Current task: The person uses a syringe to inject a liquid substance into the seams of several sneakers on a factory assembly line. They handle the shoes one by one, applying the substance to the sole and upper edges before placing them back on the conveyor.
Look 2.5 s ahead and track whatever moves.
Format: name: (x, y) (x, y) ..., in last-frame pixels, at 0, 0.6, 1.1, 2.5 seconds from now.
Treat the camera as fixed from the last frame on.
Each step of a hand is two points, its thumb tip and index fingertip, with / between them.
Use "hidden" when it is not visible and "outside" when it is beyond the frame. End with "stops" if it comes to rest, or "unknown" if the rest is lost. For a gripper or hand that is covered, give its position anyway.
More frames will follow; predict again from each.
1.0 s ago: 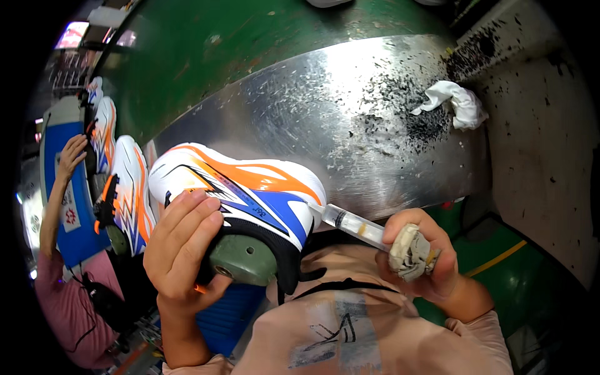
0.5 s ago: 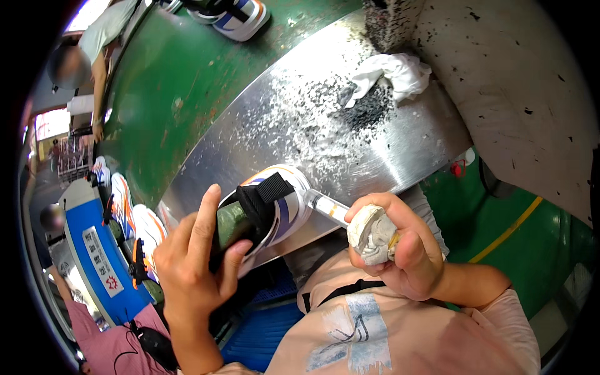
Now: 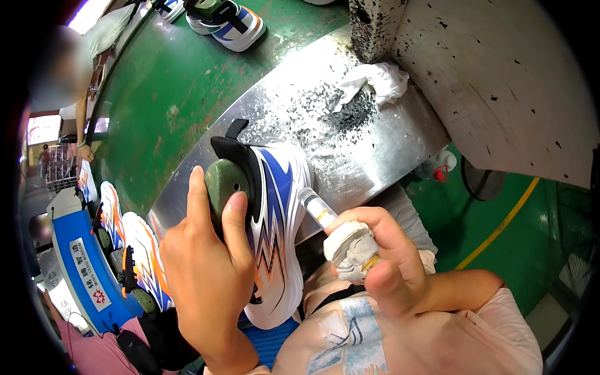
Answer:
white sneaker with blue and orange accents: (272, 225) (263, 246) (202, 268) (234, 258)
clear syringe with wrapped plunger: (333, 226) (356, 212) (198, 206) (355, 247)
left hand: (235, 199)/(203, 178) (243, 212)/(202, 166) (211, 280)/(205, 286) (232, 290)/(197, 291)
right hand: (385, 278)/(328, 223) (435, 189)/(366, 206) (185, 145)/(192, 200) (477, 262)/(366, 241)

